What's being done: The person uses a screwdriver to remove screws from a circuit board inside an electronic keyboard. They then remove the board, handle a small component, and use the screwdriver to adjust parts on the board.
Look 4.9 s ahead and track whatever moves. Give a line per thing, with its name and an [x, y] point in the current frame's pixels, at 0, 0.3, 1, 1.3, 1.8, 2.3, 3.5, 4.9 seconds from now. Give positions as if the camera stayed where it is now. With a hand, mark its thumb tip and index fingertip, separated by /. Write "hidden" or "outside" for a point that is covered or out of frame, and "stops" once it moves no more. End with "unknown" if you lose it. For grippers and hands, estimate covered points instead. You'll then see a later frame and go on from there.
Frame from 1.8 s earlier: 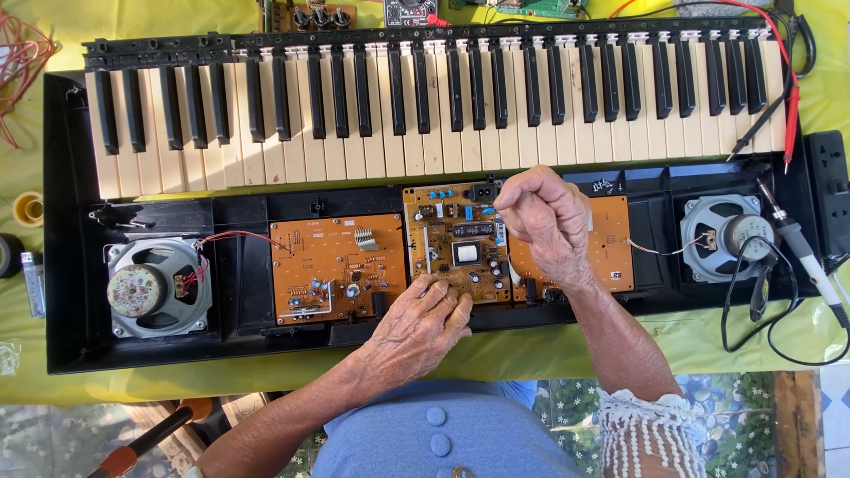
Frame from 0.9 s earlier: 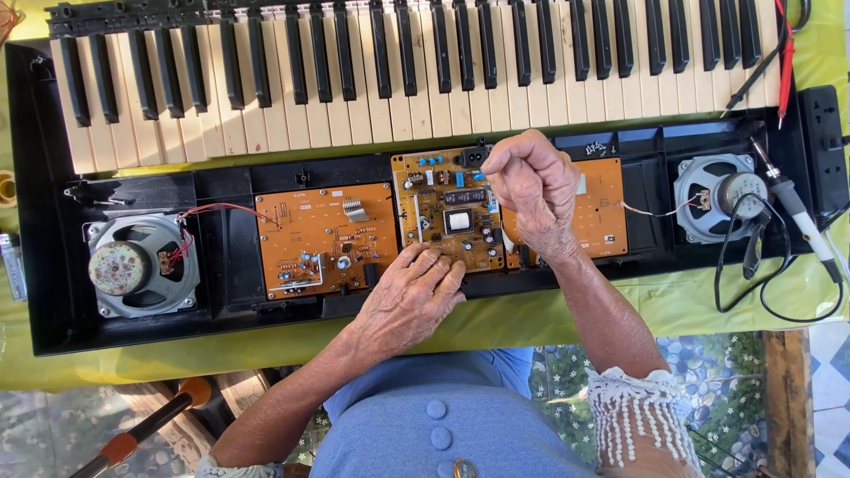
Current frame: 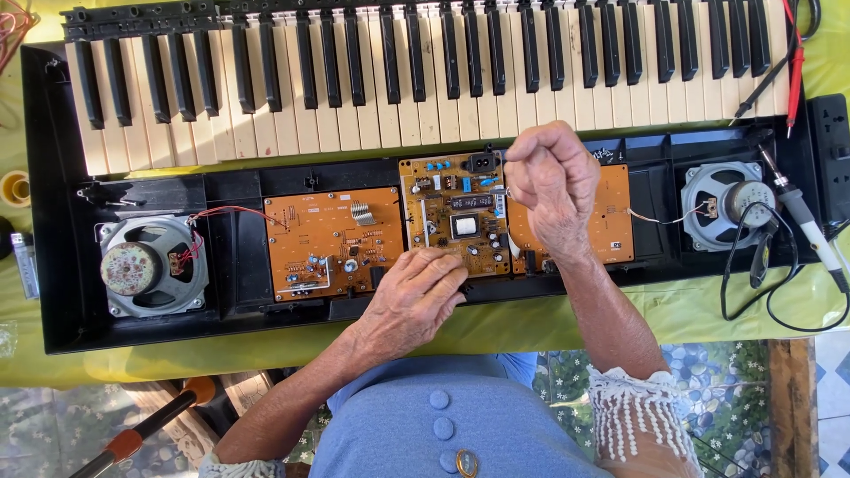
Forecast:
clear-handled screwdriver: [501, 157] [502, 230] [473, 250] [464, 247] [448, 244] [416, 256] [415, 265] [417, 270]
left hand: [463, 293]/[463, 271] [421, 267]/[434, 248] [401, 255]/[407, 237] [398, 252]/[403, 235] [382, 245]/[387, 226] [383, 258]/[383, 231] [399, 265]/[386, 241] [403, 279]/[392, 264]
right hand: [539, 150]/[511, 154] [569, 205]/[546, 214] [505, 234]/[485, 242] [485, 233]/[467, 246] [473, 232]/[457, 245] [427, 255]/[424, 252] [427, 269]/[424, 269] [428, 278]/[426, 276]

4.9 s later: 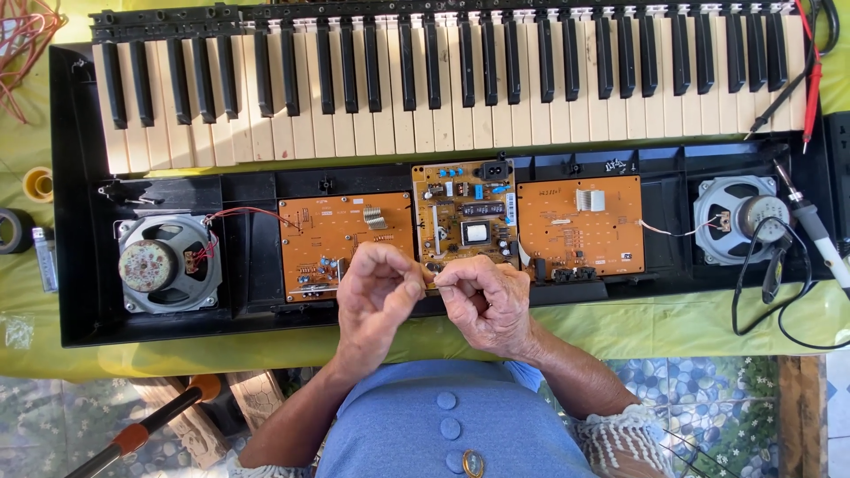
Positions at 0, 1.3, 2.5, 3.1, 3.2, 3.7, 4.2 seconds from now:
left hand: [416, 282]/[406, 267] [429, 266]/[417, 243] [403, 240]/[412, 246] [398, 227]/[402, 216] [405, 231]/[405, 216] [421, 230]/[418, 230] [391, 229]/[442, 216]
right hand: [440, 282]/[439, 280] [453, 257]/[454, 258] [459, 257]/[460, 255] [452, 263]/[455, 262] [453, 263]/[455, 262] [459, 261]/[461, 261] [466, 241]/[462, 218]

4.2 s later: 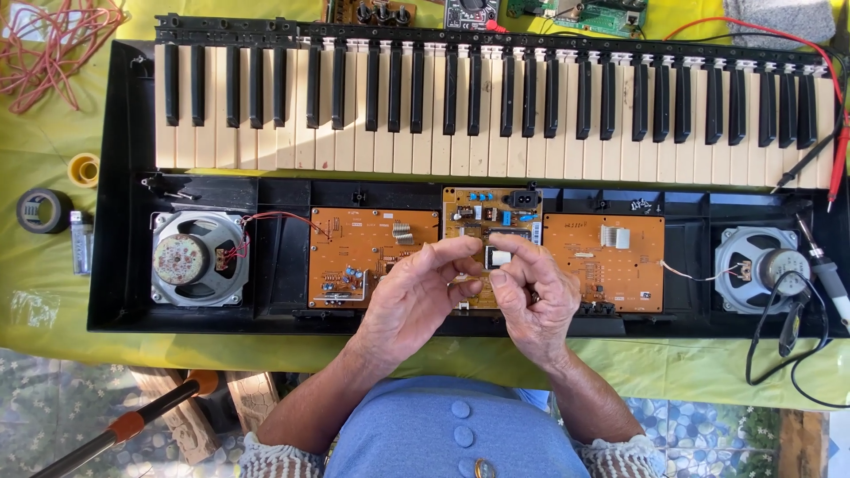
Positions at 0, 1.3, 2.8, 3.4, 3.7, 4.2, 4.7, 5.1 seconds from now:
left hand: [427, 250]/[476, 241] [429, 275]/[480, 242] [437, 277]/[474, 251] [468, 309]/[466, 258] [453, 284]/[464, 271] [453, 288]/[478, 258] [433, 260]/[472, 218] [420, 275]/[455, 218]
right hand: [497, 268]/[495, 245] [479, 280]/[497, 240] [465, 298]/[469, 283] [493, 292]/[483, 278] [489, 287]/[484, 272] [473, 291]/[473, 284] [485, 273]/[485, 264] [489, 282]/[489, 263]

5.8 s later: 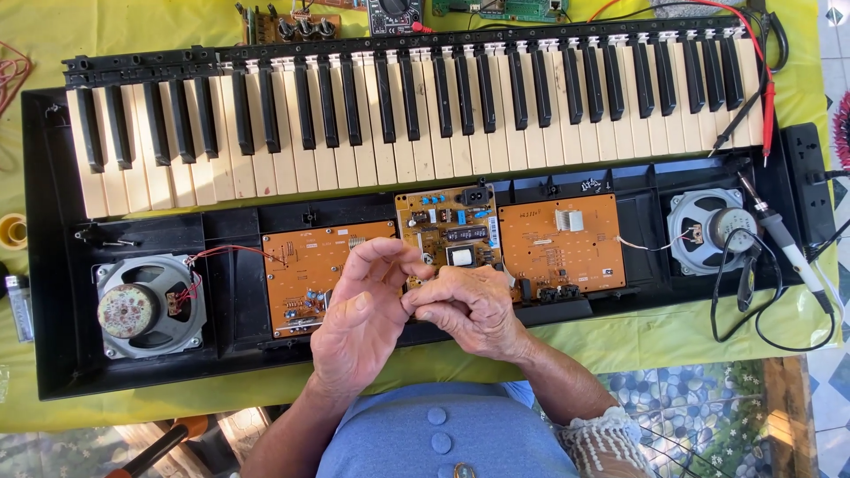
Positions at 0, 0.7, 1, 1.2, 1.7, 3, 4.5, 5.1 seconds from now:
left hand: [365, 301]/[397, 244] [358, 311]/[386, 267] [363, 326]/[393, 274] [368, 323]/[399, 276] [410, 333]/[416, 288] [416, 309]/[441, 275] [452, 288]/[472, 266] [479, 293]/[488, 257]
right hand: [413, 307]/[410, 303] [397, 325]/[394, 319] [459, 269]/[449, 267] [447, 268]/[441, 271] [434, 278]/[419, 273] [415, 306]/[418, 286] [456, 285]/[482, 309] [497, 248]/[494, 247]

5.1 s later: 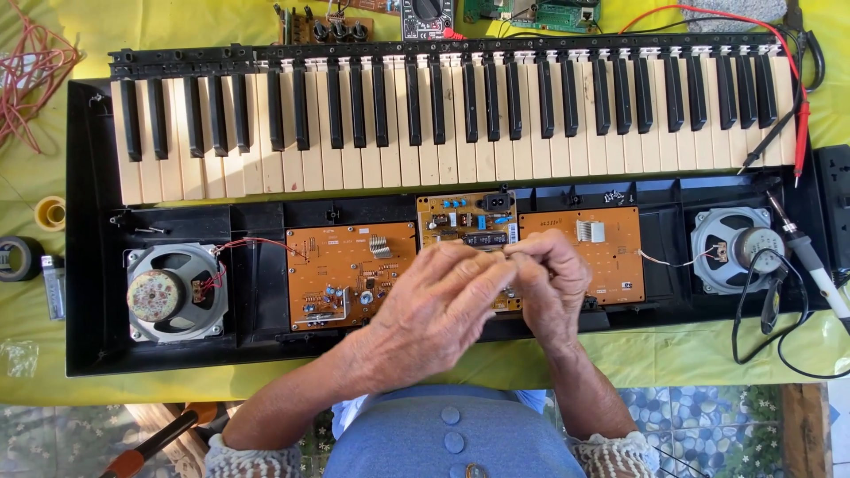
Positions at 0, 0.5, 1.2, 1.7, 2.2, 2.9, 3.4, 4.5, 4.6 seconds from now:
clear-handled screwdriver: hidden [571, 247] [525, 229] [590, 221] [562, 242] [545, 264] stops
left hand: [499, 300]/[510, 265] [511, 247]/[540, 203] [493, 225]/[487, 212] [462, 197]/[483, 188] [478, 259]/[470, 233] [463, 245]/[459, 230] [461, 299]/[455, 247] [444, 308]/[436, 256] [444, 310]/[434, 258]
right hand: [517, 257]/[514, 255] [663, 258]/[626, 269] [513, 218]/[517, 206] [594, 222]/[601, 217] [560, 239]/[571, 239] [534, 269]/[545, 264] stops

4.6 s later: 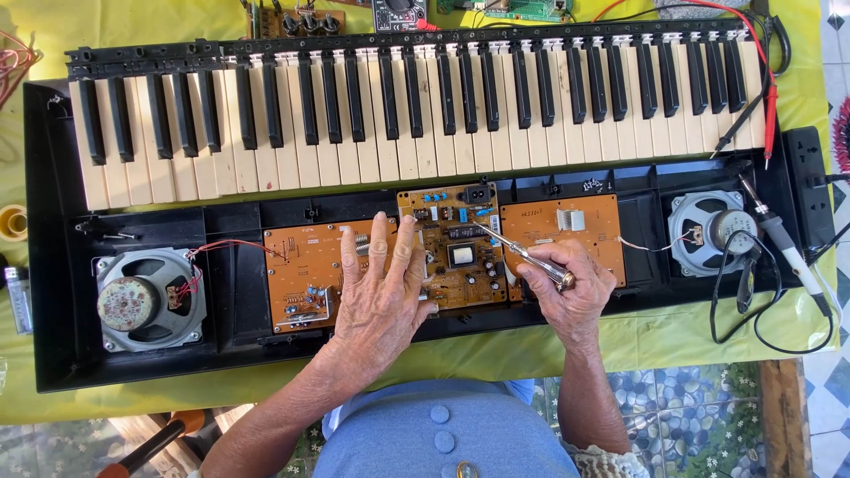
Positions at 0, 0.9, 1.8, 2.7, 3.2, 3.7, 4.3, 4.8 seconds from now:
left hand: [431, 305]/[418, 253] [437, 311]/[421, 256] [439, 315]/[422, 257] [440, 318]/[422, 261] [439, 319]/[421, 262] [439, 319]/[421, 262] [456, 328]/[446, 270] [460, 327]/[449, 270]

